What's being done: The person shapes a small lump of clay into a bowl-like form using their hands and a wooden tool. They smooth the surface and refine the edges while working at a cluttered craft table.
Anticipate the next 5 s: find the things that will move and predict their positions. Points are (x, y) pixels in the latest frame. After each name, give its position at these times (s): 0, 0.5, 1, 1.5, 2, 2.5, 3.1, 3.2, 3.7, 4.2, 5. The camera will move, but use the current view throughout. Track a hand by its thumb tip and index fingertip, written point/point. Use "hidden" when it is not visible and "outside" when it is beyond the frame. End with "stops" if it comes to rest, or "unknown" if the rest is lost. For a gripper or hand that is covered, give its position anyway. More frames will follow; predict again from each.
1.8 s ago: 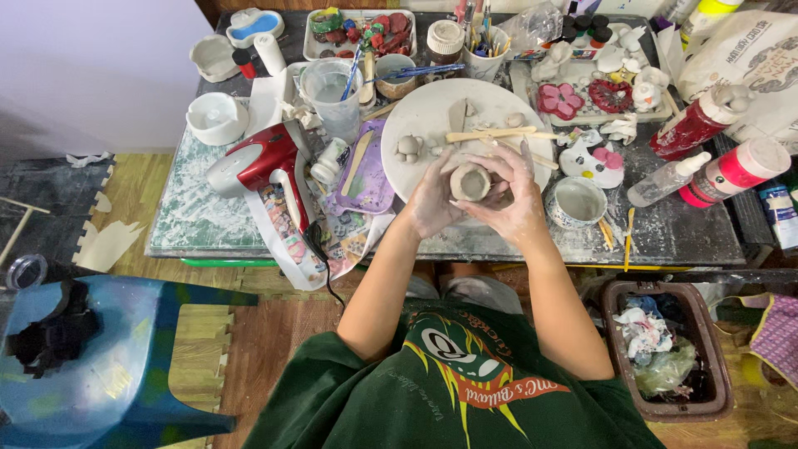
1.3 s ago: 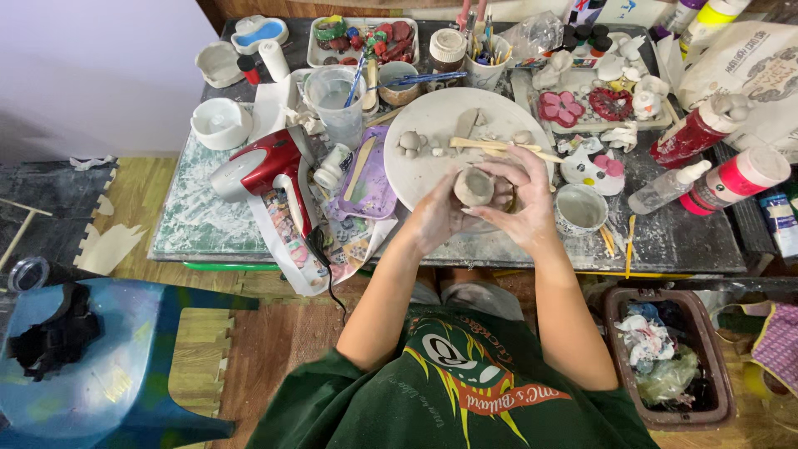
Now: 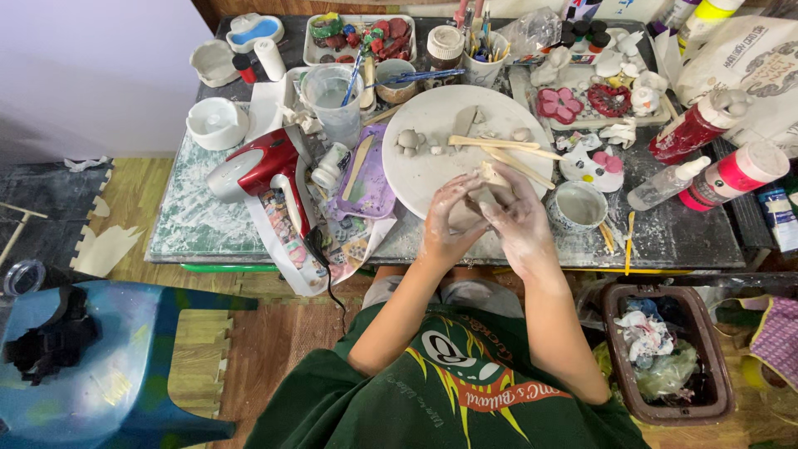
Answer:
gray clay lump: (471, 207) (476, 195) (448, 190) (440, 193) (453, 192) (488, 191) (488, 205) (487, 206) (493, 203) (491, 189) (479, 192)
yellowish clay-stained sponge: (494, 176) (494, 176) (494, 176) (487, 109) (456, 103) stops
left hand: (496, 218)/(467, 186) (448, 209)/(471, 185) (429, 181)/(449, 176) (425, 182)/(446, 176) (441, 182)/(456, 176) (472, 193)/(488, 182) (484, 191)/(490, 171) (485, 192)/(489, 175) (480, 199)/(489, 163) (488, 204)/(480, 203) (448, 197)/(485, 160)
right hand: (484, 208)/(494, 165) (464, 216)/(493, 171) (490, 204)/(522, 163) (504, 123)/(506, 111) (476, 156)/(469, 132) (511, 187)/(501, 153) (501, 195)/(481, 184) (508, 196)/(481, 185) (509, 189)/(490, 187) (531, 173)/(486, 167) (481, 193)/(500, 127)

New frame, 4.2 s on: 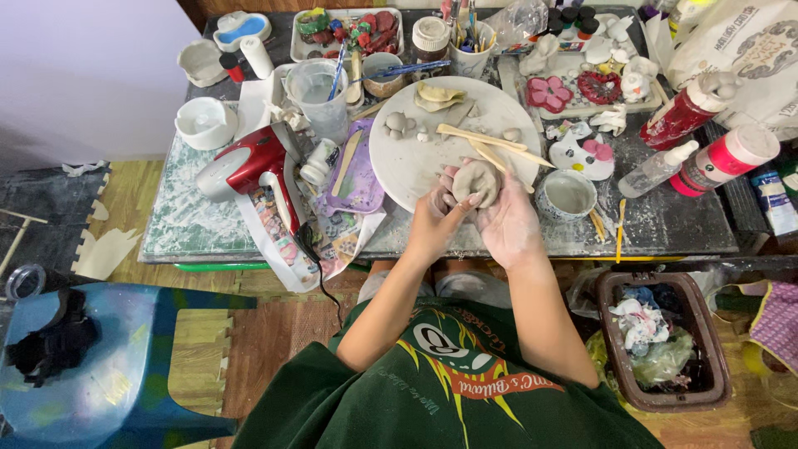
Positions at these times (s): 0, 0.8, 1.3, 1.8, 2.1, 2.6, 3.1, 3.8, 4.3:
gray clay lump: (476, 183) (463, 187) (452, 189) (477, 196) (471, 195) (472, 195) (487, 197) (468, 194) (483, 190)
left hand: (475, 199)/(467, 199) (430, 193)/(467, 155) (421, 168)/(447, 127) (466, 185)/(480, 166) (465, 183)/(465, 151) (468, 190)/(475, 163) (481, 186)/(487, 167) (455, 176)/(478, 166) (468, 182)/(482, 169)
right hand: (513, 166)/(469, 162) (459, 186)/(476, 121) (514, 147)/(528, 105) (482, 195)/(472, 179) (490, 196)/(469, 180) (494, 182)/(476, 180) (480, 199)/(499, 178) (481, 197)/(476, 209) (499, 183)/(499, 159)

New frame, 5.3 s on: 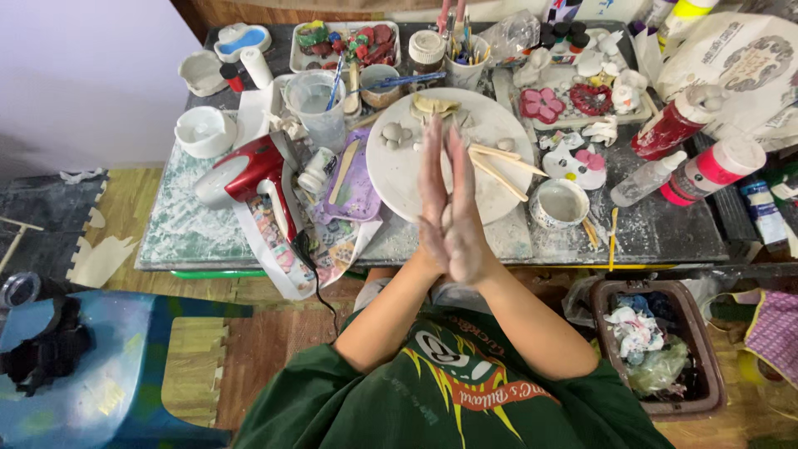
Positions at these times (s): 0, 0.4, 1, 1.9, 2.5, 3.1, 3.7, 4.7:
gray clay lump: (448, 215) hidden hidden hidden (519, 190) (486, 198) (459, 204) (466, 197)
left hand: (451, 188)/(430, 131) (394, 179)/(420, 133) (394, 182)/(406, 124) (407, 168)/(436, 129) (459, 152)/(438, 81) (439, 154)/(422, 98) (405, 157)/(439, 117) (448, 146)/(463, 123)
right hand: (420, 213)/(461, 146) (426, 192)/(434, 127) (403, 201)/(444, 112) (414, 174)/(425, 104) (601, 138)/(565, 72) (524, 167)/(531, 101) (532, 149)/(529, 113) (476, 121)/(465, 93)

